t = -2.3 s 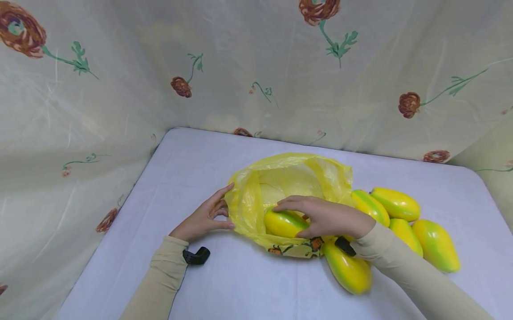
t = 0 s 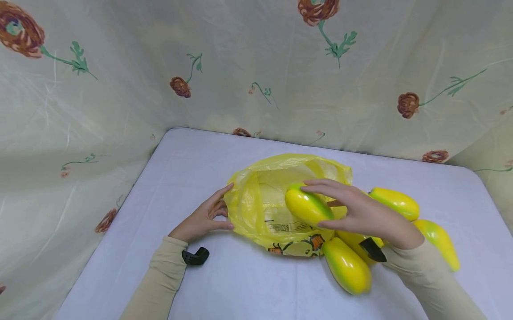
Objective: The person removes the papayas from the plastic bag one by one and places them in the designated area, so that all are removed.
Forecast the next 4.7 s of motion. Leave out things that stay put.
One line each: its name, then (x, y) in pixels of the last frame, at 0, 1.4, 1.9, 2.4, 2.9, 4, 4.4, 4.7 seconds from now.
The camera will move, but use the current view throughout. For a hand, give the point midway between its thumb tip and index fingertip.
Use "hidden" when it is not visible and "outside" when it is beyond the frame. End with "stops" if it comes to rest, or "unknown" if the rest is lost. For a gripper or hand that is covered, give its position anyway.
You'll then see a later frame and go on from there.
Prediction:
yellow-green papaya: (309, 207) (332, 217) (343, 223) (353, 230) (364, 238) (383, 254) (389, 260) (395, 265)
right hand: (311, 204) (334, 215) (342, 220) (352, 226) (364, 233) (382, 245) (388, 249) (393, 254)

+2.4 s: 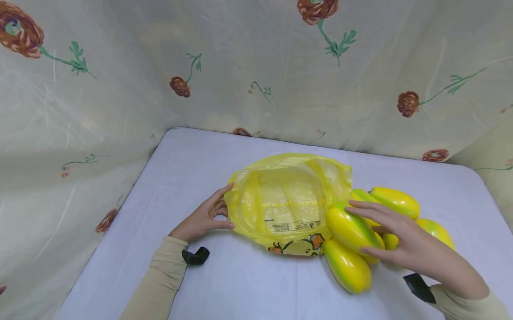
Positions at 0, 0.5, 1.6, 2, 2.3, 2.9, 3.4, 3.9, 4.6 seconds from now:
yellow-green papaya: (353, 229) (364, 237) (384, 253) (389, 259) (395, 264) (401, 277) (398, 282) stops
right hand: (352, 225) (364, 233) (382, 244) (388, 248) (393, 253) (399, 264) (393, 272) (390, 270) (384, 261)

